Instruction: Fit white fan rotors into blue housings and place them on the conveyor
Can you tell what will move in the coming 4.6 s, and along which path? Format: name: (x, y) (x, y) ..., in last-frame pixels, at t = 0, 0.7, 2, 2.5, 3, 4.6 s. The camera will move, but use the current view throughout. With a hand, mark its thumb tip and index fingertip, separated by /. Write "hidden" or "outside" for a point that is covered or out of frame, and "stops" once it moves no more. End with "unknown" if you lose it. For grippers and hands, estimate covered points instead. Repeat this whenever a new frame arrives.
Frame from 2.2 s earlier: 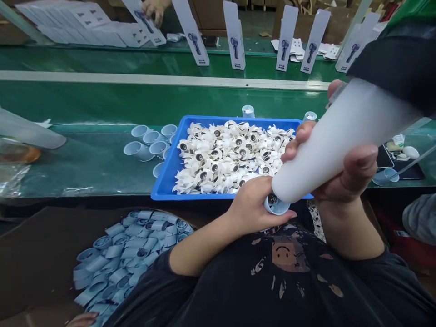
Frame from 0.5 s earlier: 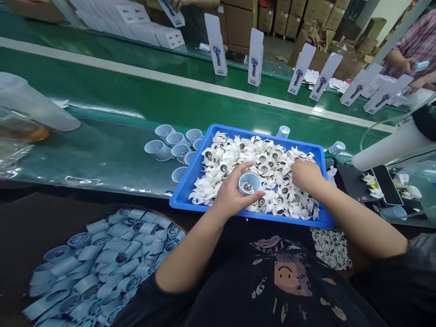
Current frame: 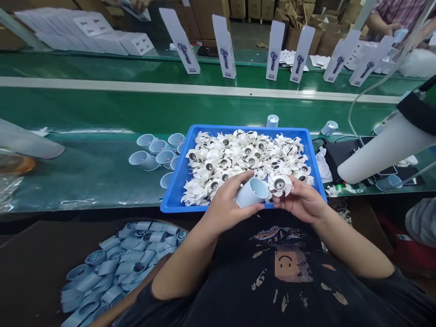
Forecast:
white dispenser tube with green cap: (388, 144) (388, 144) (388, 144) (400, 155) (386, 142) (379, 137)
light blue fan housing: (252, 193) (257, 193) (250, 120) stops
light blue fan housing: hidden hidden (139, 157) (89, 153) (286, 211) (234, 182)
white fan rotor: (279, 185) (259, 193) (250, 118) stops
left hand: (260, 205)/(255, 174) (266, 208)/(261, 177) (127, 164)/(109, 150) (122, 150)/(110, 142) (294, 224)/(293, 198) (249, 190)/(240, 173)
right hand: (284, 186)/(273, 183) (274, 207)/(271, 204) unknown

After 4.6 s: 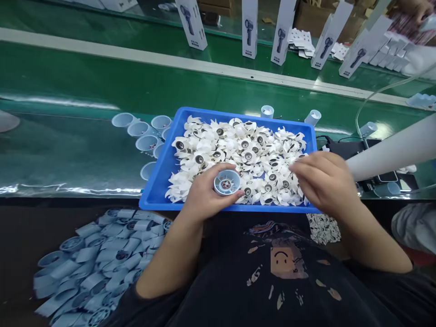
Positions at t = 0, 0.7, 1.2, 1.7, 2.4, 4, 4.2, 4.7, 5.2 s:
white dispenser tube with green cap: (399, 148) (399, 148) (399, 148) (399, 148) (399, 148) (369, 149) (403, 160) outside outside
light blue fan housing: (227, 183) (226, 179) (240, 205) (249, 211) (262, 213) (269, 116) stops
light blue fan housing: hidden hidden hidden hidden hidden (88, 182) (215, 195) (293, 221) (297, 224)
white fan rotor: hidden hidden (260, 197) (255, 212) (263, 213) (270, 113) stops
left hand: (244, 191)/(235, 171) (242, 185)/(231, 164) (257, 216)/(248, 181) (258, 211)/(261, 186) (265, 213)/(261, 187) (117, 182)/(38, 166) (222, 208)/(217, 175) (311, 235)/(304, 207) (312, 233)/(307, 211)

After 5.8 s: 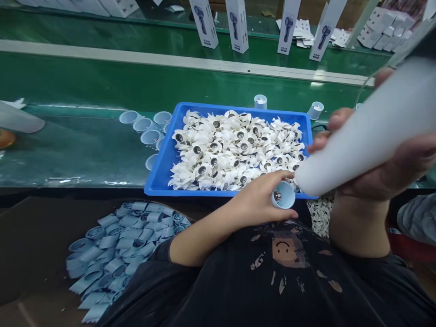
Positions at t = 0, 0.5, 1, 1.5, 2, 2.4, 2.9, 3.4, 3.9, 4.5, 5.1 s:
white dispenser tube with green cap: (378, 123) (370, 140) stops
light blue fan housing: (283, 194) (185, 163) (174, 165) (183, 185) (232, 199) (227, 186) (262, 181) (261, 190) (260, 190) (252, 191) (252, 95)
white fan rotor: hidden hidden hidden (256, 166) (236, 199) (228, 186) (269, 179) (273, 188) (264, 189) (255, 191) (251, 115)
left hand: (295, 217)/(293, 182) (208, 167)/(187, 148) (208, 169)/(191, 150) (212, 193)/(198, 161) (251, 202)/(248, 172) (249, 197)/(238, 165) (268, 199)/(270, 160) (276, 208)/(277, 170) (271, 207)/(270, 171) (265, 211)/(263, 170) (262, 96)/(258, 87)

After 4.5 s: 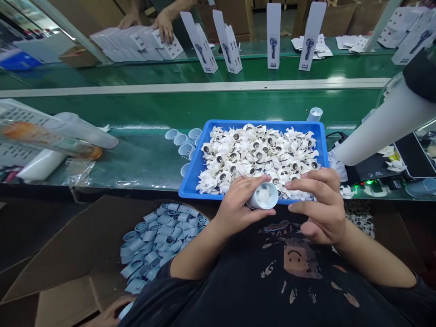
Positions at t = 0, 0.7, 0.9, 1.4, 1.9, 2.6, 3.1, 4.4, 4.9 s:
white dispenser tube with green cap: (390, 116) (390, 116) (390, 116) (390, 116) (390, 116) (390, 116) (424, 108) (387, 152) (397, 149)
light blue fan housing: (263, 195) (264, 109) (294, 116) stops
light blue fan housing: hidden hidden hidden hidden (195, 132) (195, 132) (155, 100) (307, 212) (284, 198)
white fan rotor: (265, 195) (287, 134) (295, 113) stops
left hand: (276, 216)/(274, 176) (274, 107)/(271, 100) (249, 100)/(250, 91) (188, 145)/(186, 140) (185, 157)/(182, 152) (197, 132)/(193, 124) (169, 103)/(177, 88) (323, 225)/(318, 204) (294, 212)/(291, 183)
right hand: (300, 230)/(288, 214) (336, 225)/(319, 220) (347, 217)/(334, 218) (321, 214)/(310, 218) (319, 219)/(310, 223) (315, 217)/(306, 221) (412, 128)/(423, 94) unknown

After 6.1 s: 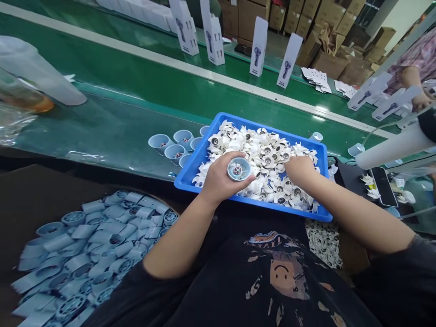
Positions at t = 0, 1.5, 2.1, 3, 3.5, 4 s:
light blue fan housing: (238, 169) (276, 190) (280, 187) (311, 123) stops
white fan rotor: hidden (290, 188) (286, 185) (313, 120) stops
left hand: (256, 175)/(246, 158) (278, 204)/(281, 175) (282, 210)/(276, 177) (263, 120)/(268, 115) (165, 158)/(146, 131) (226, 172)/(215, 139)
right hand: (286, 176)/(288, 168) (287, 194)/(279, 187) (289, 219)/(282, 195) unknown

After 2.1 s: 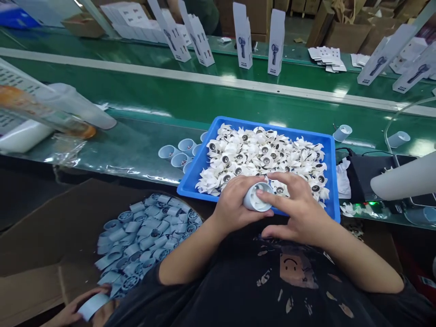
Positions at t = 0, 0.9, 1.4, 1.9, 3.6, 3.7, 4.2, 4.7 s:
light blue fan housing: (258, 197) (300, 117) stops
light blue fan housing: hidden hidden hidden (199, 173) (237, 180) (239, 182) (242, 184) (248, 194)
white fan rotor: (261, 196) (301, 114) stops
white fan rotor: hidden hidden hidden hidden hidden hidden (294, 192) (282, 186)
left hand: (274, 217)/(267, 182) (257, 119)/(263, 111) (175, 165)/(157, 143) (210, 180)/(194, 149) (256, 188)/(246, 167) (257, 191)/(248, 170) (258, 194)/(251, 172) (258, 202)/(255, 178)

